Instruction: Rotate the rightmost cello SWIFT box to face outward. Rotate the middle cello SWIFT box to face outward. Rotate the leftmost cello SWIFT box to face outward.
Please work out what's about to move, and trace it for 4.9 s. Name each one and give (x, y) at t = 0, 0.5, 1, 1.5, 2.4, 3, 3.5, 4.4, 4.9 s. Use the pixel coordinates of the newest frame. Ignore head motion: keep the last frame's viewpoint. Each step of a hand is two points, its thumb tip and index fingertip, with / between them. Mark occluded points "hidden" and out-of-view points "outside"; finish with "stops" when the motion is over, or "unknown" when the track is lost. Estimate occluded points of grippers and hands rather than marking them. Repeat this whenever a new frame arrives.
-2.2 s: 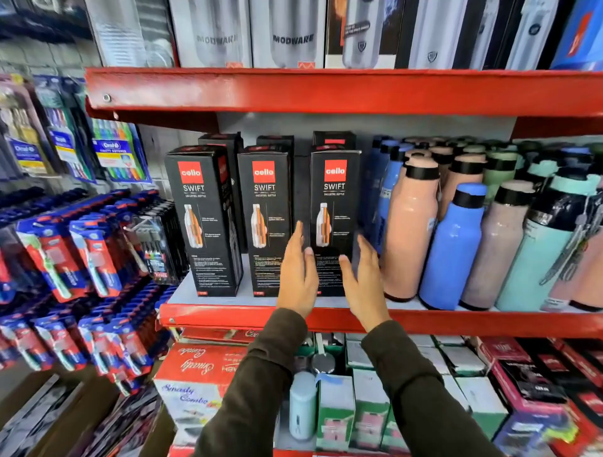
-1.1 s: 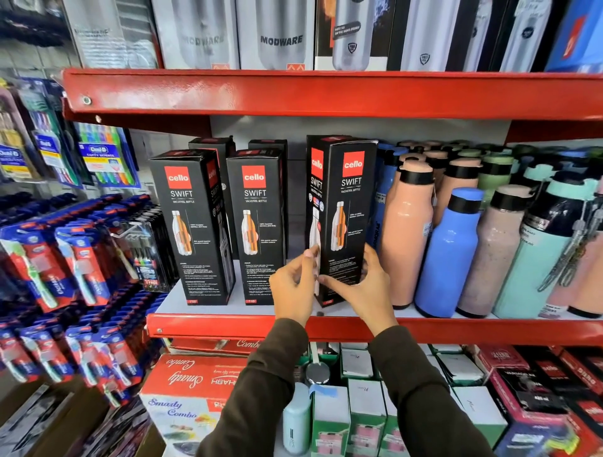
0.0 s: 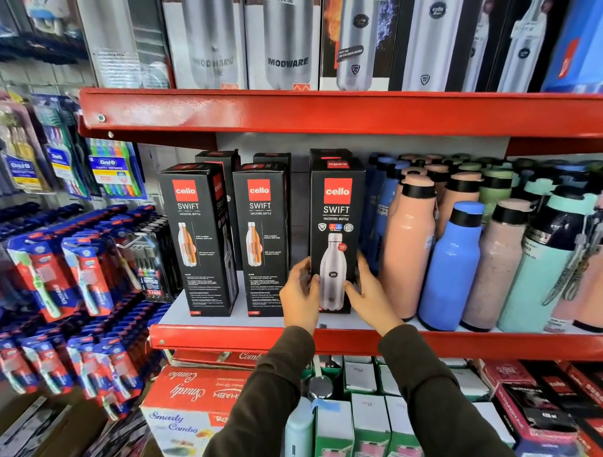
left hand: (315, 279)/(308, 260) (313, 278)/(307, 259) (297, 276)/(298, 258) (241, 275)/(232, 252) (233, 269)/(243, 258) (234, 275)/(236, 260) (242, 283)/(240, 260) (238, 286)/(235, 270) (184, 280)/(176, 263)
right hand: (344, 284)/(353, 247) (343, 283)/(350, 248) (343, 281)/(351, 267) (284, 277)/(294, 254) (247, 289)/(283, 252) (253, 290)/(289, 244) (275, 278)/(285, 246) (278, 286)/(284, 283) (218, 287)/(228, 261)

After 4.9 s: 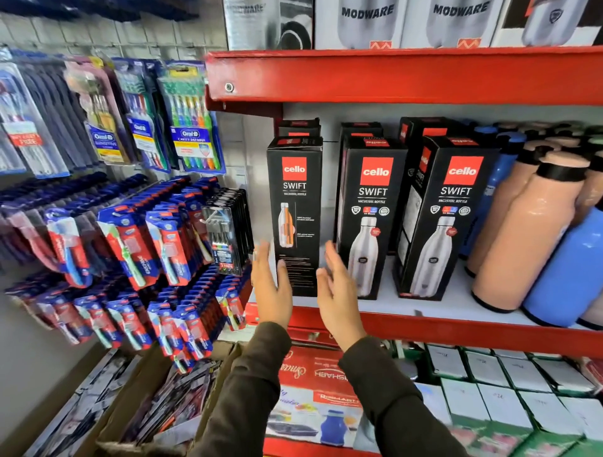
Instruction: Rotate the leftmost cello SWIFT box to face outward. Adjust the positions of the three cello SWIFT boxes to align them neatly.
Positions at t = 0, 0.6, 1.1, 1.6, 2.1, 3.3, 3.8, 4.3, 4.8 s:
black cello SWIFT box: (296, 220) (293, 215) (293, 209) (297, 215) (292, 217) (289, 227) stops
left hand: (281, 262)/(270, 243) (260, 251)/(272, 246) (252, 250)/(261, 236) (270, 255)/(272, 240) (272, 257)/(270, 242) (268, 270)/(267, 257) (268, 276)/(264, 257) (343, 263)/(333, 244) (338, 260)/(337, 253)
right hand: (319, 271)/(325, 243) (285, 272)/(306, 241) (278, 265)/(314, 232) (301, 266)/(319, 227) (305, 265)/(316, 229) (305, 274)/(310, 253) (343, 276)/(348, 258) (379, 262)/(387, 247) (380, 267)/(380, 256)

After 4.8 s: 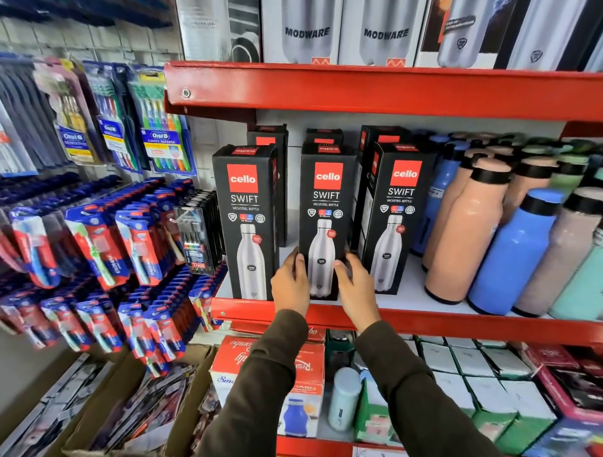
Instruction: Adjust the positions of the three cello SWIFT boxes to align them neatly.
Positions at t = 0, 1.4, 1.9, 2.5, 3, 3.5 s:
black cello SWIFT box: (393, 221) (393, 221) (390, 222) (394, 232) (396, 234) (398, 235)
left hand: (298, 256)/(299, 250) (378, 271)/(375, 240) (371, 251)/(362, 242) (373, 264)/(363, 255) (375, 269)/(364, 258) (376, 269)/(367, 258)
right hand: (337, 262)/(339, 252) (408, 264)/(415, 246) (403, 256)/(408, 248) (408, 270)/(405, 260) (411, 276)/(410, 264) (411, 276)/(411, 263)

